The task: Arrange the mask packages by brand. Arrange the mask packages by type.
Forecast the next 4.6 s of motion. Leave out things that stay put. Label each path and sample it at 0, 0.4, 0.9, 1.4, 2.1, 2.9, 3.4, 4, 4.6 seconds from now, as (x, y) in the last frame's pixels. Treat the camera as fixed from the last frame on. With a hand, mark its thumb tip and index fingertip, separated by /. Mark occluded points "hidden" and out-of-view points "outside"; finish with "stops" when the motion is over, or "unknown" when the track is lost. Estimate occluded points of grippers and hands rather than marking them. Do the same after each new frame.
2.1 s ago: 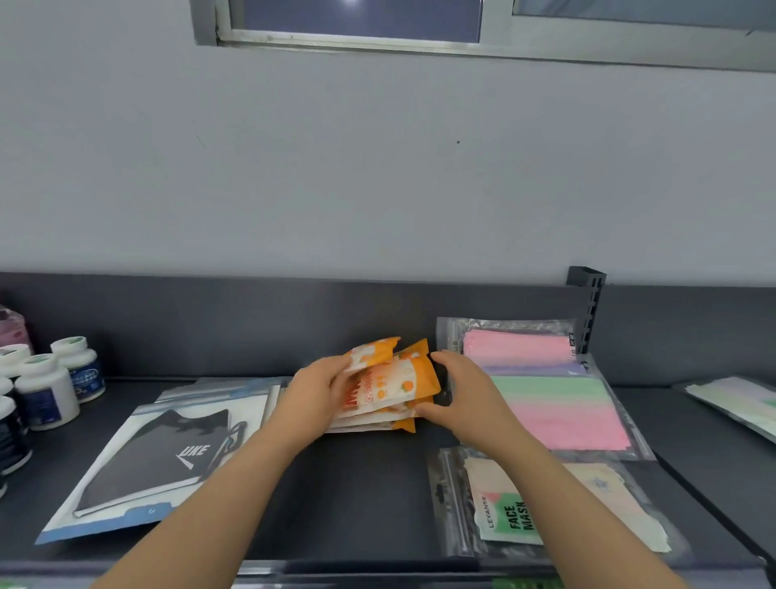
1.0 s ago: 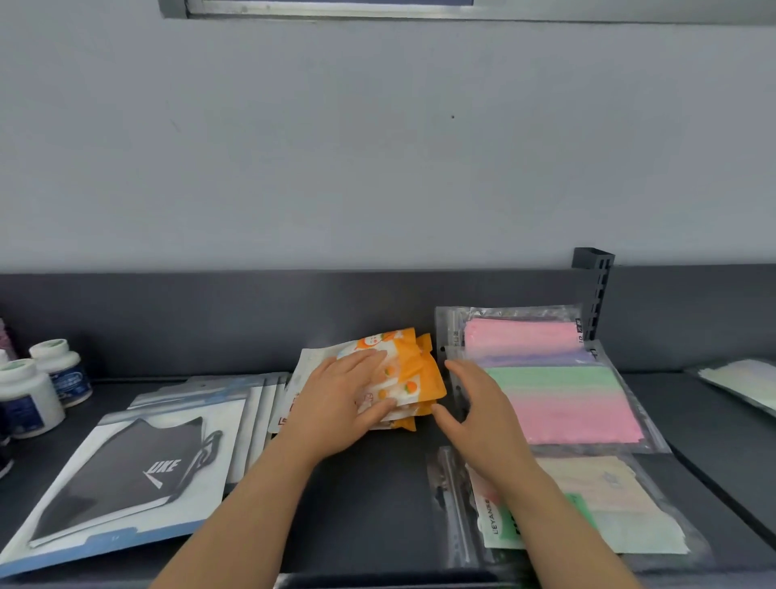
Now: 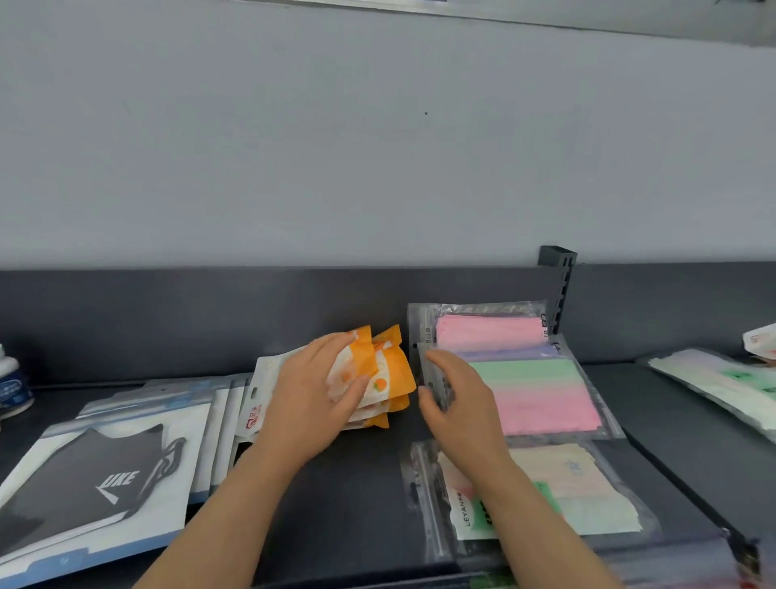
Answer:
stack of orange-and-white mask packs: (337, 381) (295, 375) stops
stack of clear green-label face mask packs: (727, 386) (727, 386) (727, 386) outside outside outside outside outside outside
left hand: (371, 373)/(355, 336) (552, 362)/(538, 320) outside/(736, 352) (755, 378)/(689, 371) (687, 384)/(644, 375) (769, 415)/(680, 390) outside/(676, 385) (746, 412)/(702, 390) (766, 414)/(694, 363)
right hand: (420, 386)/(422, 347) (583, 387)/(589, 349) outside outside outside outside outside outside outside

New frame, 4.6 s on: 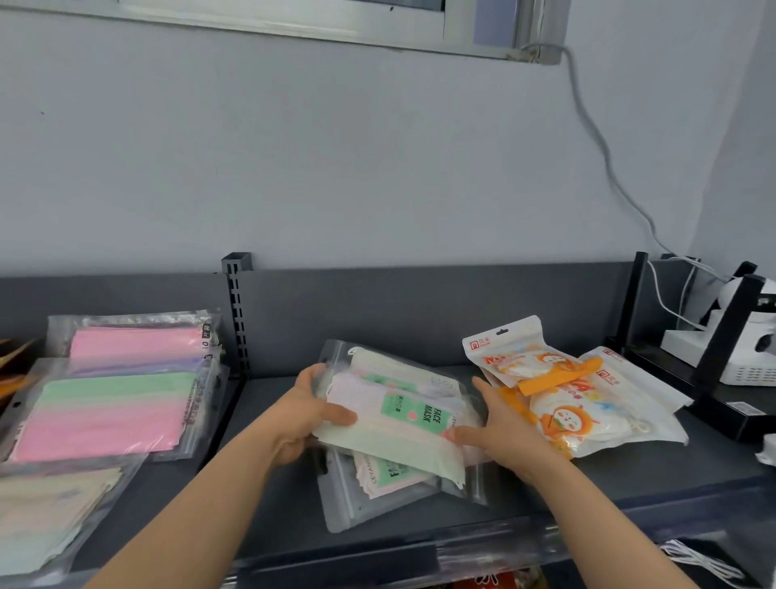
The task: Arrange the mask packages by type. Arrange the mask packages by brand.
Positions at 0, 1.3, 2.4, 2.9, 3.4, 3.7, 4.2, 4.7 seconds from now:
stack of clear green-label face mask packs: (398, 425) (394, 391) (149, 417) (158, 419) (159, 431) (164, 440) (155, 443) (155, 443)
left hand: (355, 426)/(337, 372) (346, 395)/(316, 359) (26, 417)/outside (18, 435)/outside outside outside (79, 423)/(85, 392) (416, 382)/(403, 366)
right hand: (441, 433)/(471, 375) (442, 393)/(477, 350) (162, 413)/(229, 347) (105, 460)/(165, 367) (82, 460)/(149, 382) (86, 455)/(139, 394) (156, 446)/(191, 397) (524, 395)/(520, 372)

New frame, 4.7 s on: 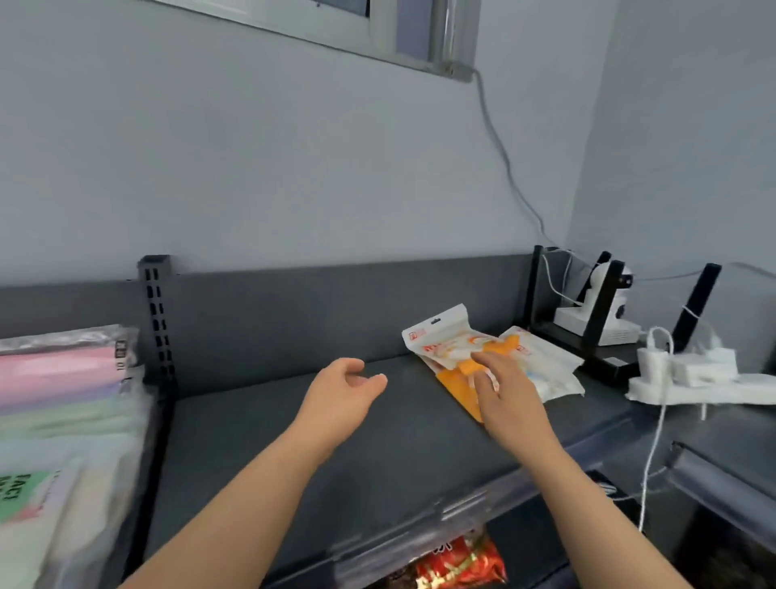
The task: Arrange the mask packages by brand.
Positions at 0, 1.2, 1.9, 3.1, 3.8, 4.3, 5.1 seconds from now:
bunch of orange cartoon MASK packs: (495, 362) (452, 375) (473, 377) (479, 357) (423, 364) (448, 367) (439, 368)
left hand: (382, 374)/(362, 361) (435, 361)/(427, 352) (476, 369)/(460, 362) (489, 340)/(460, 330) (424, 348)/(404, 345) (452, 355)/(431, 342) (439, 356)/(422, 355)
right hand: (476, 372)/(468, 353) (565, 376)/(562, 361) (569, 346)/(573, 328) (510, 351)/(553, 311) (525, 349)/(540, 329) (500, 329)/(522, 306) (505, 328)/(501, 330)

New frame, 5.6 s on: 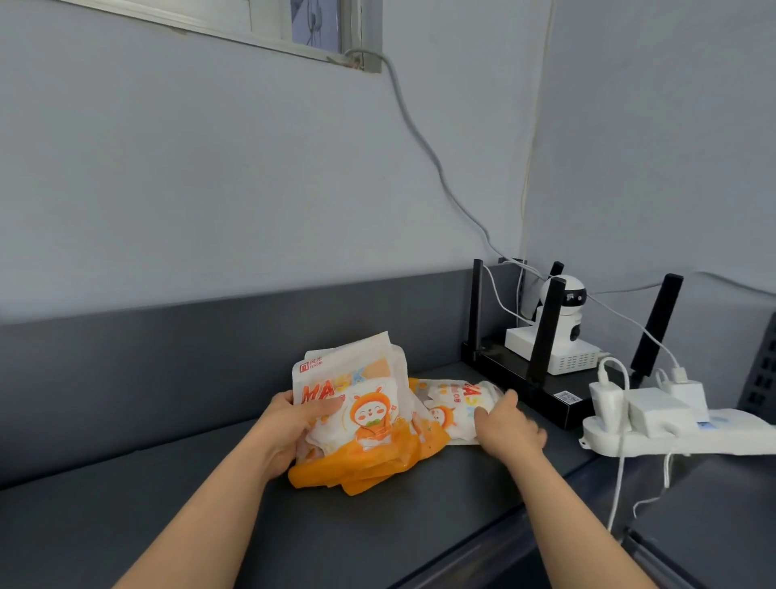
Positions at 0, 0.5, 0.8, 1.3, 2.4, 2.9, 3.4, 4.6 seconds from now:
bunch of orange cartoon MASK packs: (361, 415) (350, 405) (345, 421) (343, 404) (350, 410) (322, 405) (310, 416) outside
left hand: (346, 405)/(323, 392) (337, 403)/(315, 371) (329, 420)/(310, 396) (327, 410)/(293, 379) (344, 415)/(282, 356) (302, 438)/(281, 363) (288, 447)/(260, 379) unknown
right hand: (480, 410)/(506, 396) (442, 362)/(453, 349) (402, 368)/(417, 365) (419, 361)/(401, 359) (356, 395)/(359, 373) (338, 418)/(332, 370) (317, 432)/(313, 385) unknown

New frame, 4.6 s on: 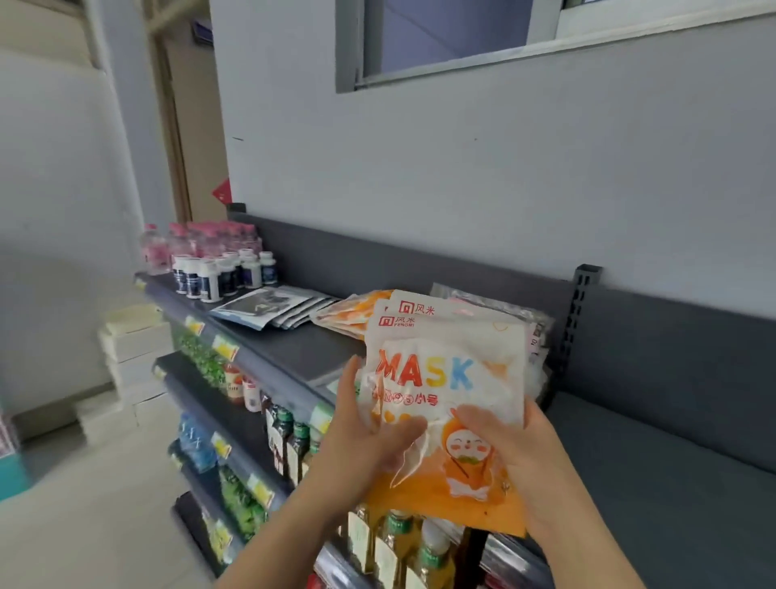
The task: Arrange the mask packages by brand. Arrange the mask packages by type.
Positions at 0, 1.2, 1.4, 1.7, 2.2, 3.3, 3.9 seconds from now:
bunch of orange cartoon MASK packs: (446, 413) (338, 336) (343, 329) (332, 335) (310, 323) stops
left hand: (425, 421)/(368, 348) (309, 325)/(313, 292) (314, 315)/(317, 282) (293, 325)/(302, 285) (243, 312)/(271, 284) (196, 332)/(205, 315) (244, 287)/(247, 276)
right hand: (453, 412)/(474, 383) (324, 321)/(359, 306) (326, 312)/(362, 300) (311, 326)/(344, 311) (281, 329)/(315, 324) (218, 331)/(232, 313) (259, 297)/(293, 294)

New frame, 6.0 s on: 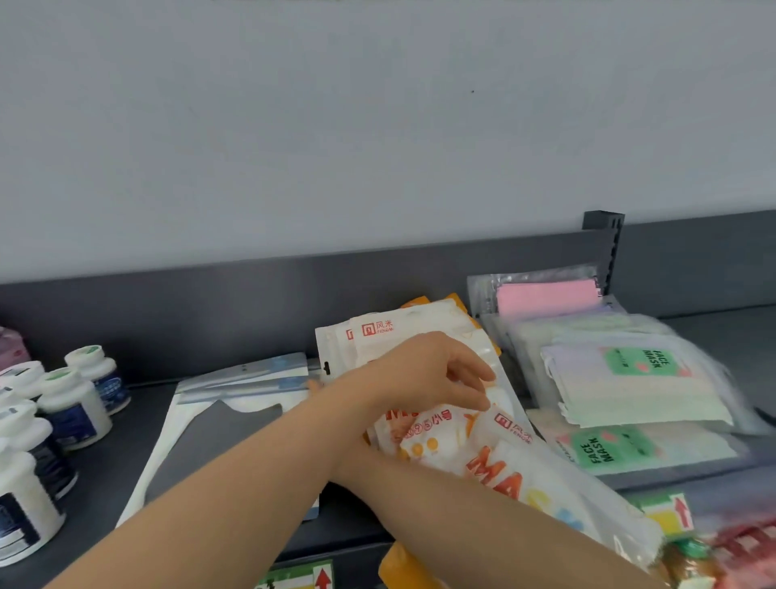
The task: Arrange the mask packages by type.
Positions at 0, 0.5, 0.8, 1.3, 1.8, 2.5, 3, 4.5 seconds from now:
bunch of orange cartoon MASK packs: (455, 407) (467, 418) (486, 408) (453, 403) (436, 408) (445, 417) (432, 418) (444, 411)
stack of black LIKE mask packs: hidden hidden (217, 464) (217, 464) (217, 464) (217, 464) (217, 464) (188, 365)
left hand: (487, 399)/(495, 375) (491, 400)/(492, 389) (425, 349)/(426, 332) (397, 338)/(389, 320) (431, 454)/(384, 324) (427, 478)/(372, 343) (371, 425)/(335, 332) (184, 352)/(152, 310)

